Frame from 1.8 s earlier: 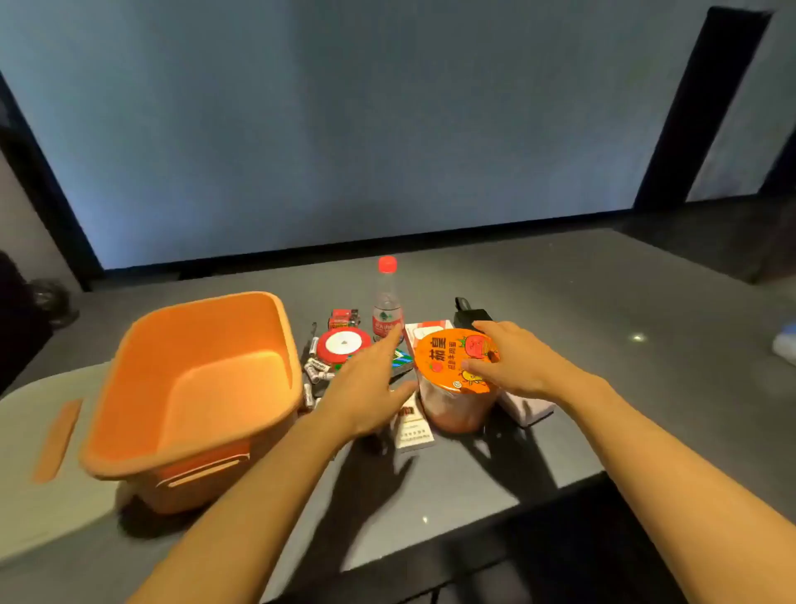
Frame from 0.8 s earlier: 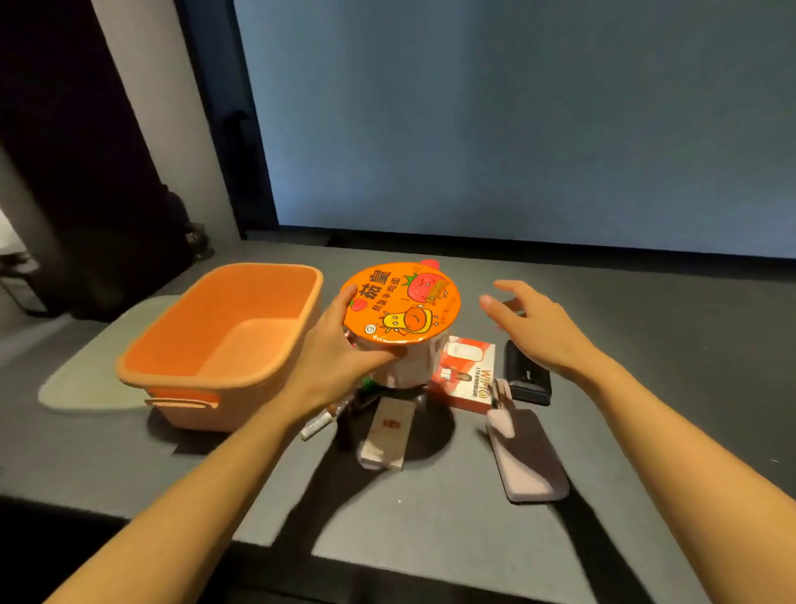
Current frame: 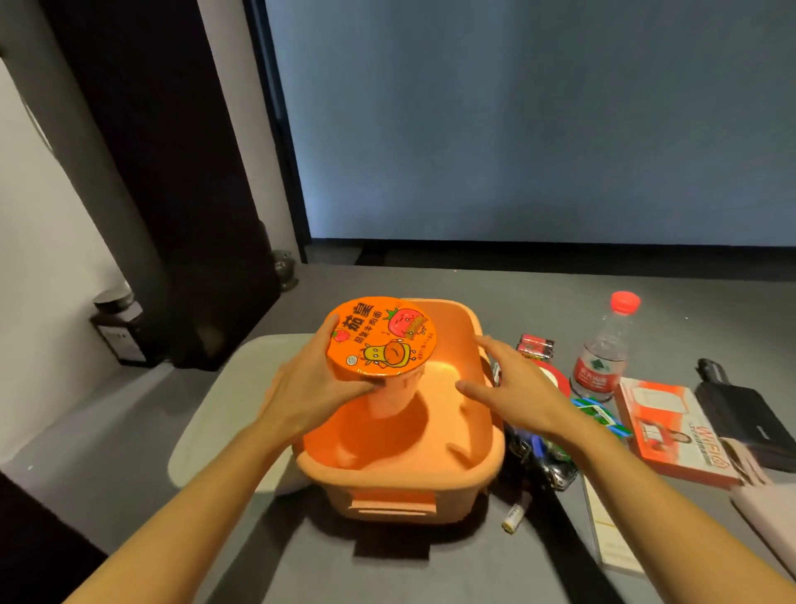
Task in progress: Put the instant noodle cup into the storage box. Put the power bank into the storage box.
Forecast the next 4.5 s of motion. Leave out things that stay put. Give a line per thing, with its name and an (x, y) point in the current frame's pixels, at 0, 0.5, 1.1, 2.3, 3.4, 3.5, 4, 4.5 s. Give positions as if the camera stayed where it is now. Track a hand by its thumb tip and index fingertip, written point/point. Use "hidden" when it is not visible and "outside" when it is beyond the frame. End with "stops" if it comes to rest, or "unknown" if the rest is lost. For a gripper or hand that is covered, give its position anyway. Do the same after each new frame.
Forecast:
pink power bank: (771, 521) (771, 521) (771, 521) (771, 521) outside outside outside (723, 467)
left hand: (384, 389)/(341, 306) (388, 375)/(363, 308) (386, 372)/(354, 304) (736, 469)/(681, 382) outside outside outside (776, 463)/(741, 400)
right hand: (455, 382)/(472, 329) (468, 398)/(472, 334) (459, 392)/(474, 329) outside outside outside outside (789, 394)/(772, 393)

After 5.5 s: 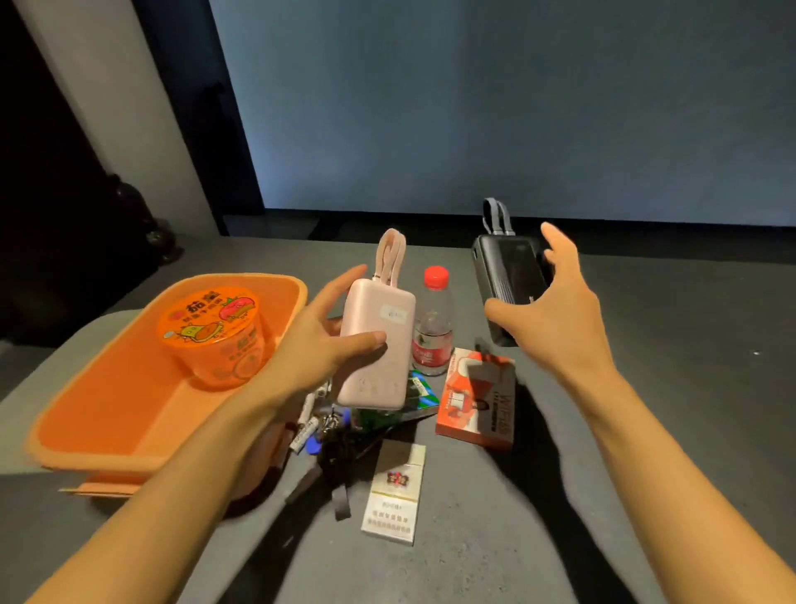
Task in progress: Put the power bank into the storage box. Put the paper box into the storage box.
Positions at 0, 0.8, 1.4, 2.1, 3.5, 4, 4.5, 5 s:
pink power bank: (376, 345) (145, 424) (159, 445) (138, 439) stops
black power bank: (512, 284) (267, 301) (246, 311) (189, 357) (184, 437) stops
left hand: (385, 336)/(365, 262) (164, 422)/(203, 371) (177, 451)/(227, 407) (99, 335)/(111, 288) (127, 340)/(164, 327) (349, 372)/(363, 317) (400, 417)/(384, 355) (397, 416)/(388, 360)
right hand: (489, 304)/(543, 221) (222, 317)/(260, 236) (213, 332)/(240, 247) (164, 390)/(164, 280) (171, 363)/(188, 354) (463, 344)/(465, 322) (471, 400)/(505, 338) (500, 381)/(509, 364)

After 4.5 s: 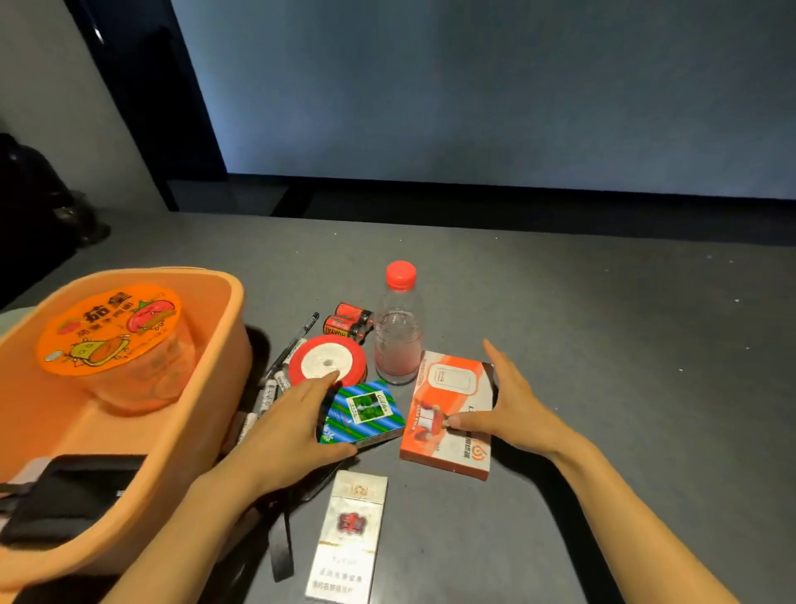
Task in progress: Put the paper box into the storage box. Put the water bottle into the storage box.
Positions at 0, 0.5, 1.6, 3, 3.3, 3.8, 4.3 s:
orange and white WiFi box: (449, 412) (463, 416) (121, 386) (131, 486) stops
green and blue striped box: (362, 415) (360, 412) outside (19, 486) (44, 490) stops
water bottle with red cap: (399, 325) (399, 325) (399, 325) (399, 325) (399, 325) (399, 325) (340, 285)
left hand: (359, 445)/(341, 367) (354, 446)/(344, 376) outside outside outside/(52, 395) (128, 413)/(200, 315) (118, 392)/(146, 320)
right hand: (443, 421)/(483, 341) (477, 394)/(487, 373) (103, 366)/(146, 352) (21, 431)/(63, 379) (22, 454)/(69, 384) (323, 302)/(359, 237) (330, 246)/(347, 223)

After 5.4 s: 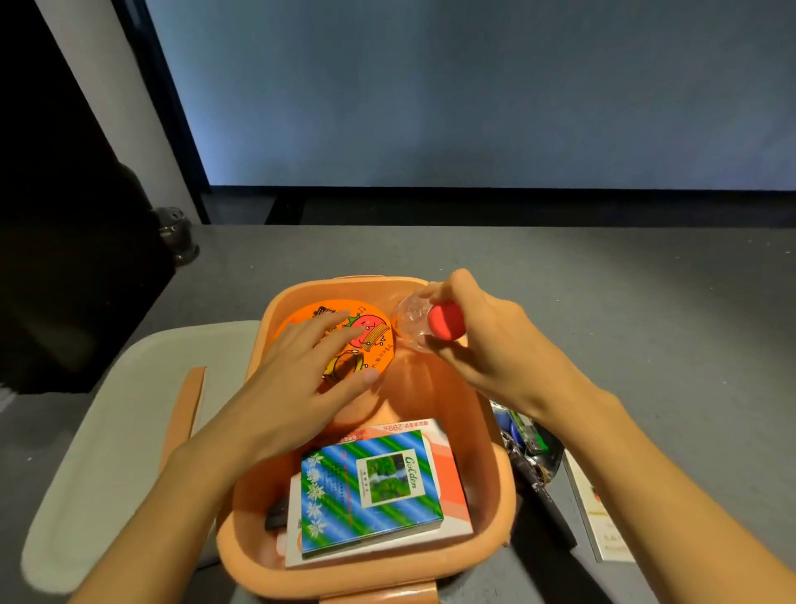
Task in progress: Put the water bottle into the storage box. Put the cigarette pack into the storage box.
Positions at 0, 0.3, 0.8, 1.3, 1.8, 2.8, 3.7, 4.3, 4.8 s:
orange and white WiFi box: (379, 492) (379, 492) (379, 492) (382, 459) (391, 492) (402, 485) stops
green and blue striped box: (369, 491) (369, 491) (369, 491) (379, 418) (373, 445) (353, 501) stops
water bottle with red cap: (423, 324) (427, 335) (424, 372) (424, 372) (424, 380) (418, 386) stops
white cigarette pack: (599, 511) (599, 511) (599, 511) (599, 511) (599, 511) (599, 511) (599, 511) (618, 504) (600, 391)
left hand: (372, 370)/(372, 320) (371, 366)/(376, 348) (367, 354)/(367, 327) (376, 390)/(390, 376) (386, 515)/(374, 455) (336, 402)/(364, 405) (451, 468)/(388, 361) (664, 571)/(603, 436) (682, 471)/(555, 308)
right hand: (425, 341)/(432, 305) (417, 347)/(433, 307) (429, 324)/(424, 297) (423, 307)/(416, 302) (426, 303)/(387, 317) (411, 351)/(363, 389) (636, 283)/(560, 317) (660, 373)/(616, 395) (612, 339)/(565, 354)

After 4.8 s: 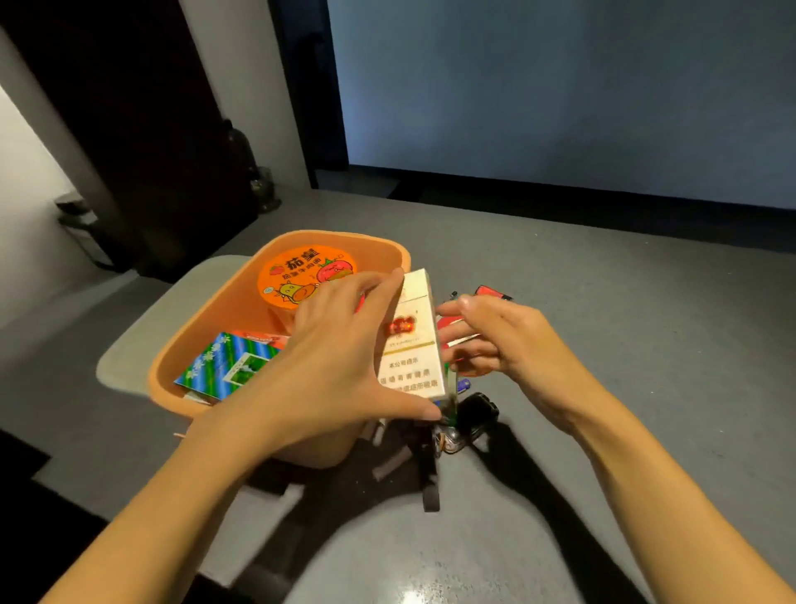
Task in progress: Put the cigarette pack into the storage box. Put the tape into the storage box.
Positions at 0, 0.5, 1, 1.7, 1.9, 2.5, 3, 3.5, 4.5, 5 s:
white cigarette pack: (408, 336) (276, 332) (241, 365) (344, 362) (351, 372) (338, 380) stops
red tape roll: (451, 326) (451, 326) (451, 326) (451, 326) (451, 326) (451, 326) (451, 326) (451, 326) (301, 270) (284, 331)
left hand: (440, 420)/(407, 260) (225, 295)/(253, 243) (210, 285)/(256, 316) (288, 336)/(322, 263) (262, 316)/(297, 253) (236, 303)/(268, 260) (221, 304)/(251, 335) (269, 286)/(306, 273) (220, 298)/(267, 329) (170, 275)/(218, 260)
right hand: (454, 300)/(431, 313) (275, 303)/(283, 280) (243, 328)/(249, 314) (330, 338)/(334, 278) (323, 339)/(350, 289) (289, 361)/(313, 323) (374, 283)/(374, 286) (408, 395)/(446, 355) (257, 238)/(277, 239) (225, 252)/(294, 268)

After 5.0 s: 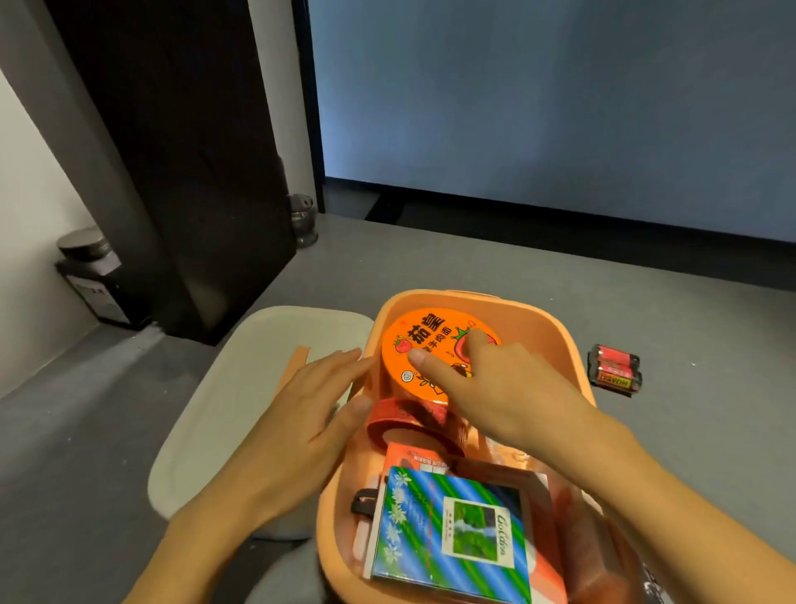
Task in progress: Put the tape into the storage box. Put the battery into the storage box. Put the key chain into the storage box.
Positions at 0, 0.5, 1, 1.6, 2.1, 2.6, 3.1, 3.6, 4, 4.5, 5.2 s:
pack of red batteries: (614, 370) (614, 370) (614, 370) (601, 365) (530, 395) (477, 442) (477, 442) (477, 442) (477, 442) (477, 442) hidden
small clear case with green cap: (648, 502) (648, 502) (648, 502) (648, 502) (648, 502) (648, 502) (648, 502) (635, 479) (693, 455) (781, 434) (652, 395)
black car key fob: (669, 539) (669, 539) (669, 539) (669, 539) (669, 539) (669, 539) (669, 539) (669, 539) (675, 535) (750, 512) (501, 454)
left hand: (372, 407)/(390, 360) (399, 417)/(416, 370) outside/(717, 391) outside/(719, 400) (510, 437)/(459, 384) (440, 431)/(408, 358) outside/(750, 468) outside/(755, 486) (709, 572)/(644, 501) (772, 555)/(752, 497) (489, 497)/(514, 431)
right hand: (411, 354)/(455, 355) (446, 432)/(423, 382) (691, 424)/(686, 362) (598, 388)/(598, 348) (540, 437)/(543, 375) (524, 399)/(519, 414) (680, 464)/(670, 426) (618, 506)/(606, 433) (701, 479)/(685, 427) (777, 460)/(776, 409) (639, 412)/(628, 373)

